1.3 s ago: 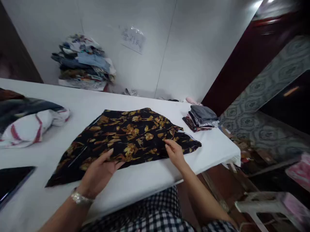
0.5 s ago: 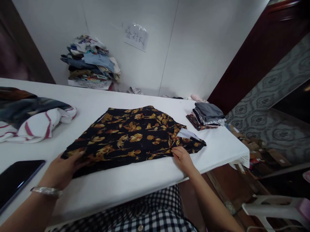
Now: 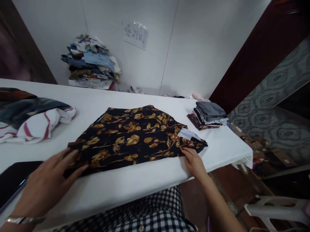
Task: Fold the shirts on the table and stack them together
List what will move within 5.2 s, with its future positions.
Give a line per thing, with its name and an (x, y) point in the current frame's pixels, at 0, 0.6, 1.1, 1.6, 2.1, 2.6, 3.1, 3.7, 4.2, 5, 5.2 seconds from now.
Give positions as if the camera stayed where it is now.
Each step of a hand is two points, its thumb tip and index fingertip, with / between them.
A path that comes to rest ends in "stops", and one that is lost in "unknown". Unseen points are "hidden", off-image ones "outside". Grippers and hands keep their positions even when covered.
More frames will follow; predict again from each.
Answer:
black shirt with gold floral print: (135, 139) (136, 138) (134, 140) (132, 143) (131, 145) (133, 146) (130, 142) (131, 141) (131, 138) (133, 141) (137, 139)
left hand: (86, 170)/(83, 155) (79, 172)/(87, 164) (106, 156)/(105, 146) (106, 159)/(106, 146) (107, 158)/(107, 147) (108, 157)/(106, 147) (108, 157)/(107, 147) (106, 156)/(107, 146) (100, 158)/(106, 151) unknown
right hand: (187, 157)/(181, 151) (186, 154)/(183, 149) (171, 122)/(168, 122) (155, 111)/(157, 112) (140, 152)/(140, 152) (138, 119)/(142, 122) (152, 81)/(155, 77) (170, 125)/(169, 123) unknown

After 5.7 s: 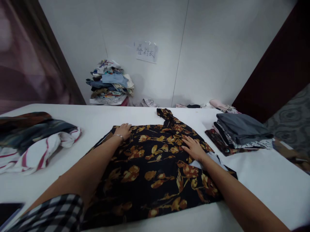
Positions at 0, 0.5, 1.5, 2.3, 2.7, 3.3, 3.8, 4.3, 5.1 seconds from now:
black shirt with gold floral print: (143, 169) (146, 167) (146, 167) (143, 169) (138, 170) (141, 184) (135, 189) (130, 193) (133, 187)
left hand: (130, 130)/(131, 127) (127, 133)/(126, 133) (127, 132)/(127, 133) (127, 133)/(127, 133) (116, 129)/(118, 128) (96, 170)/(101, 169) (89, 191)/(96, 191) (85, 203)/(91, 204) unknown
right hand: (183, 146)/(181, 139) (181, 140)/(180, 137) (174, 130)/(176, 130) (180, 103)/(179, 102) (209, 108)/(213, 101) (230, 180)/(235, 167) (245, 211)/(241, 188) (251, 208)/(250, 195) (187, 172)/(175, 164)

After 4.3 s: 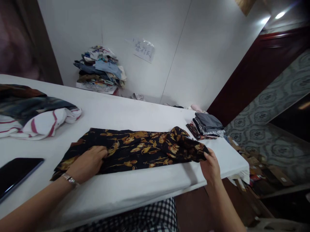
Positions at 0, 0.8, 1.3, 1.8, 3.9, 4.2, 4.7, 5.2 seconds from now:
black shirt with gold floral print: (138, 150) (136, 152) (140, 150) (140, 149) (136, 148) (147, 150) (151, 150) (150, 150)
right hand: (204, 153)/(205, 148) (173, 143)/(166, 138) (174, 136)/(169, 135) (181, 134)/(180, 134) (170, 141)/(170, 136) (156, 142)/(156, 133) (152, 149)/(152, 141) (153, 149)/(152, 140)

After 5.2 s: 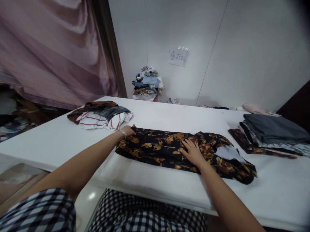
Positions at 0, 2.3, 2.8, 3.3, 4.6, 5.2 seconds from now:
black shirt with gold floral print: (178, 150) (157, 149) (155, 149) (156, 149) (182, 149) (178, 149)
left hand: (138, 134)/(136, 131) (134, 139)/(134, 140) (135, 140)/(134, 139) (135, 141)/(135, 140) (173, 132)/(169, 129) (162, 142)/(158, 135)
right hand: (181, 149)/(182, 141) (201, 136)/(202, 138) (182, 135)/(181, 130) (167, 141)/(169, 133) unknown

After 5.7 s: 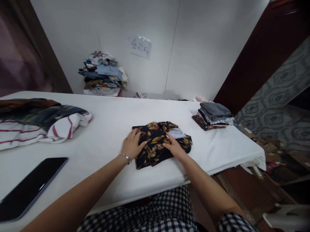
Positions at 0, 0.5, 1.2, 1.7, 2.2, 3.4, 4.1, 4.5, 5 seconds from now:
black shirt with gold floral print: (159, 142) (159, 138) (159, 144) (158, 137) (153, 135) (151, 149) stops
left hand: (145, 142)/(142, 132) (150, 156)/(157, 154) (160, 128)/(156, 123) (160, 117)/(158, 114) (133, 148)/(134, 133) (130, 149)/(128, 147) (132, 150)/(127, 142) (142, 130)/(140, 128) (139, 130)/(137, 129)
right hand: (164, 144)/(166, 132) (167, 148)/(167, 137) (171, 153)/(169, 154) (169, 138)/(169, 137) (171, 145)/(167, 143) (174, 143)/(176, 137) (175, 146)/(175, 136) (162, 129)/(162, 125) (166, 129)/(165, 126)

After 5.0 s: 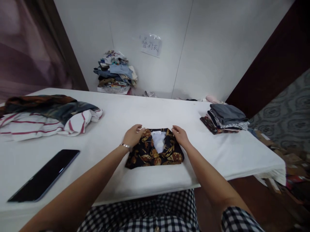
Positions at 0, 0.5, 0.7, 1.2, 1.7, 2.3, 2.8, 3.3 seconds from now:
left hand: (144, 129)/(143, 128) (151, 147)/(148, 139) (149, 156)/(149, 144) (147, 162)/(154, 153) (145, 164)/(147, 155) (146, 161)/(147, 159) (146, 161)/(148, 158) (147, 168)/(149, 152)
right hand: (172, 130)/(171, 126) (164, 140)/(164, 133) (185, 134)/(181, 132) (180, 160)/(177, 154) (173, 169)/(168, 165) (154, 152)/(148, 148) (154, 140)/(152, 142) (170, 165)/(168, 162)

